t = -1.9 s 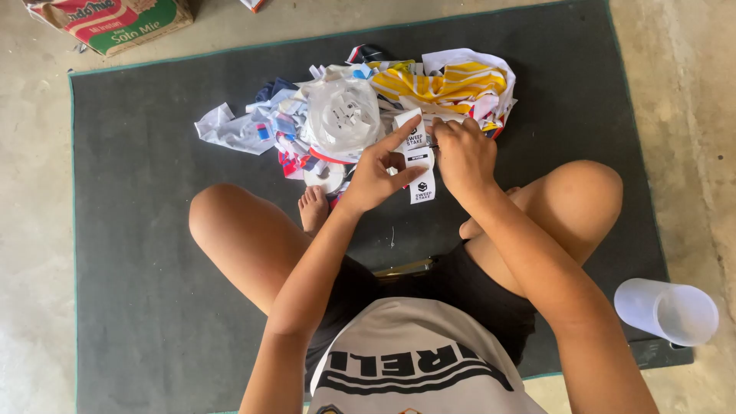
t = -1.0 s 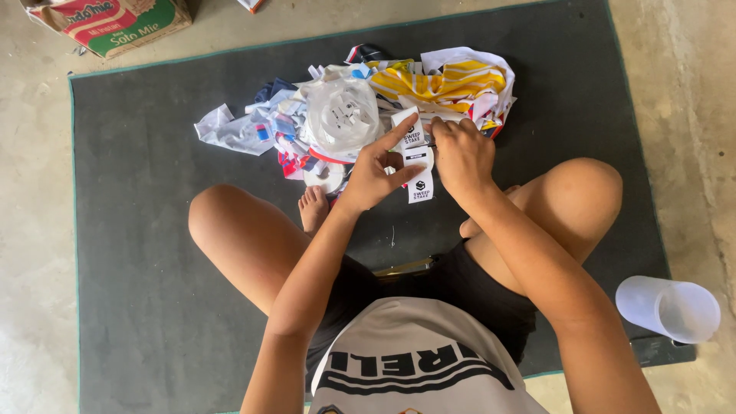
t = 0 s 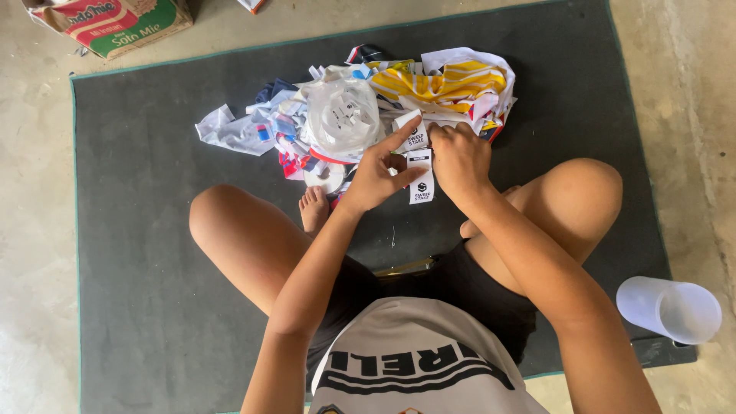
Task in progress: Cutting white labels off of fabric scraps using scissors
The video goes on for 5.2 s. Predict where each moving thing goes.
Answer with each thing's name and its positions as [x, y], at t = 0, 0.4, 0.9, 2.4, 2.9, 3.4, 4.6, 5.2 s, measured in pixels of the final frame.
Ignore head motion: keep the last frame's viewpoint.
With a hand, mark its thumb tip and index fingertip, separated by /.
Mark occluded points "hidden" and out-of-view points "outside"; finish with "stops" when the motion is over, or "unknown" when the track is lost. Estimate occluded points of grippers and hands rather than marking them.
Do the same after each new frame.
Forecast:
small black thread snips with red and green handles: [430, 139] [430, 141] [430, 143] [504, 100] [492, 105] [480, 107] [450, 146] [436, 174]
white printed label ribbon: [412, 131] [412, 133] [410, 128] [439, 117] [436, 120] [432, 119] [410, 144] [415, 141]
white label with black logo: [421, 177] [422, 179] [421, 175] hidden [338, 127] hidden hidden hidden
left hand: [421, 171]/[417, 117] [422, 170]/[420, 119] [420, 169]/[415, 115] [366, 170]/[361, 166] [343, 123]/[330, 127] [408, 124]/[396, 102] [391, 128]/[416, 107] [395, 142]/[411, 105]
right hand: [438, 142]/[435, 140] [436, 141]/[435, 142] [438, 139]/[437, 134] [459, 101]/[460, 95] [454, 106]/[453, 100] [445, 110]/[443, 105] [424, 164]/[426, 157] [424, 185]/[426, 181]

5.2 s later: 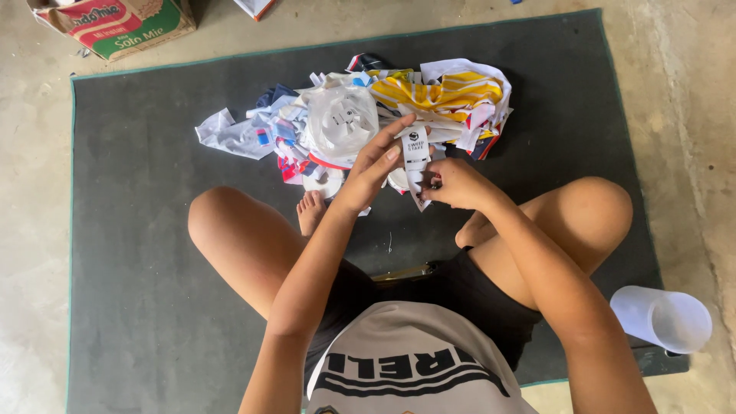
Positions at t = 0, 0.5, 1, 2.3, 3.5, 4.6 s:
small black thread snips with red and green handles: [435, 182] [436, 181] [443, 178] [435, 139] [433, 144] [431, 144]
white printed label ribbon: [415, 149] [408, 141] [404, 143] [407, 132] stops
left hand: [396, 150]/[412, 114] [413, 168]/[403, 114] [408, 167]/[405, 117] [414, 167]/[409, 119] stops
right hand: [423, 193]/[425, 189] [424, 195]/[429, 191] [424, 193]/[429, 181] [429, 136]/[439, 129] [443, 141]/[444, 134] [439, 140]/[442, 134]

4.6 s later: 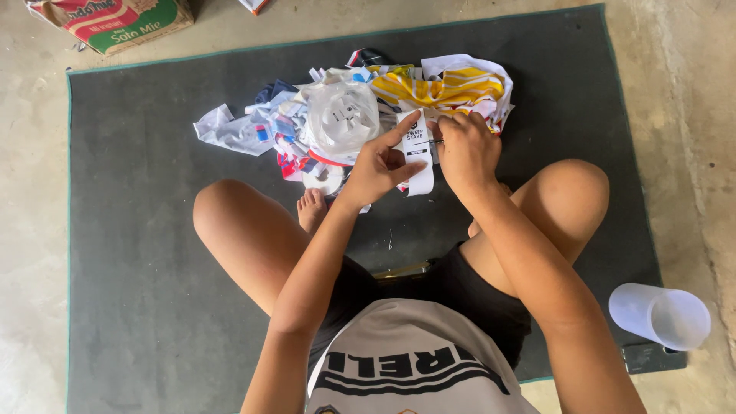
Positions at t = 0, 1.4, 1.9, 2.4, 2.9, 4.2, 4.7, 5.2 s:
right hand: [441, 137]/[443, 131] [441, 146]/[442, 134] [441, 146]/[442, 136] [441, 143]/[441, 138] [441, 144]/[441, 139] [441, 145]/[441, 141] stops

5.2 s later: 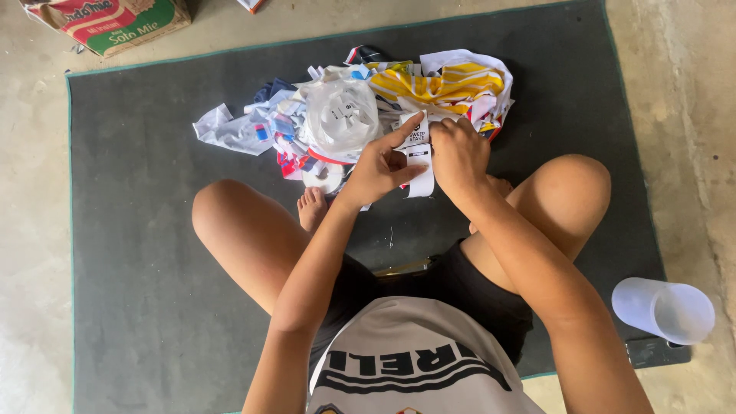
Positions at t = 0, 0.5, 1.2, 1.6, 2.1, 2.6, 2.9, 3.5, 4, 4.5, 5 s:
small black thread snips with red and green handles: hidden hidden [458, 123] [460, 148] [484, 137] [483, 136] [484, 137] [477, 138] [451, 160] [440, 176] [443, 175]
white printed label ribbon: [415, 129] [414, 128] [406, 118] [422, 130] [448, 120] [437, 126] [437, 125] [436, 122] [412, 147] [405, 135] [404, 137]
white label with black logo: [420, 170] [420, 169] [415, 164] [426, 176] [402, 159] [343, 142] hidden hidden hidden hidden hidden
left hand: [420, 170]/[419, 120] [419, 170]/[419, 119] [414, 164]/[411, 108] [426, 173]/[429, 119] [399, 148]/[401, 103] [352, 141]/[346, 137] [342, 114]/[316, 114] [423, 144]/[417, 97] [415, 149]/[427, 116] [404, 138]/[417, 104] [408, 158]/[407, 119]
right hand: [437, 139]/[437, 141] [435, 136]/[435, 141] [446, 113]/[451, 103] [433, 144]/[428, 141] [456, 123]/[453, 122] [452, 125]/[450, 125] [454, 125]/[450, 124] [445, 130]/[442, 123] [421, 165]/[416, 163] [417, 193]/[412, 190] [418, 196]/[412, 192]

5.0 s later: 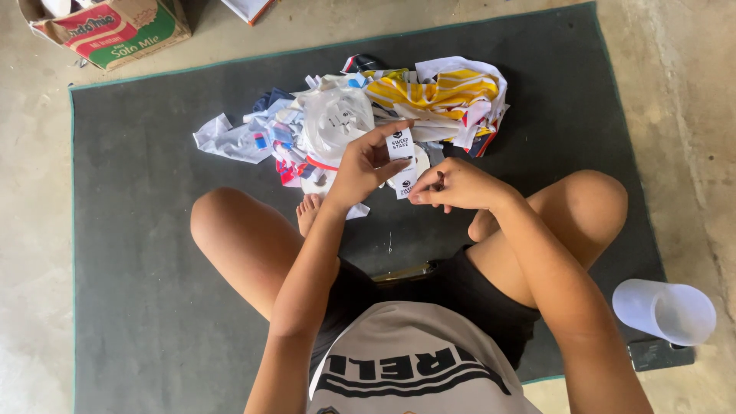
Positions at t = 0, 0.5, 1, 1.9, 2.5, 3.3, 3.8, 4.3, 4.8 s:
small black thread snips with red and green handles: [439, 181] [445, 151] [461, 130] [461, 134] [449, 141] hidden hidden hidden hidden
white printed label ribbon: [400, 144] [397, 142] [393, 140] [401, 146] [410, 145] [418, 151] stops
white label with black logo: [406, 178] [401, 175] [398, 175] [403, 179] [416, 178] [420, 185] stops
left hand: [405, 165]/[403, 126] [405, 163]/[403, 119] [399, 161]/[398, 119] [407, 166]/[405, 120] [420, 178]/[420, 119] [424, 186]/[427, 126] stops
right hand: [415, 201]/[409, 198] [434, 172]/[435, 155] [446, 129]/[443, 123] [477, 105]/[456, 139] [454, 118]/[465, 151] [442, 123]/[452, 150] [439, 125]/[450, 150] stops

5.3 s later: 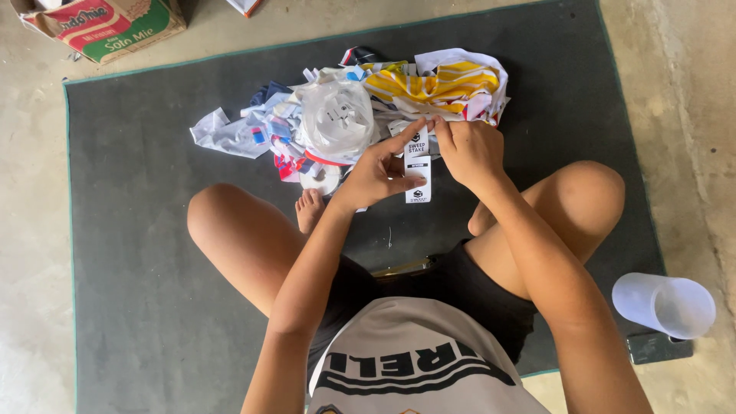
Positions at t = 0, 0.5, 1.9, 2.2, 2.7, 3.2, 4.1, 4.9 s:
small black thread snips with red and green handles: hidden hidden hidden hidden hidden [448, 119] [478, 99] [470, 107]
white printed label ribbon: [416, 143] [417, 142] [417, 140] [417, 140] [419, 140] [407, 129] [425, 119] [422, 126]
white label with black logo: [417, 179] [419, 180] [419, 180] [420, 180] [420, 183] [411, 175] [360, 134] hidden
left hand: [418, 184]/[419, 124] [423, 183]/[423, 118] [423, 183]/[422, 120] [421, 184]/[420, 124] [425, 187]/[423, 116] [416, 175]/[408, 103] [364, 136]/[353, 114] [373, 121]/[353, 98]
right hand: [435, 117]/[448, 144] [435, 116]/[446, 144] [433, 117]/[443, 142] [432, 117]/[444, 143] [431, 115]/[444, 142] [471, 89]/[439, 131] [444, 111]/[447, 105] [439, 118]/[442, 112]

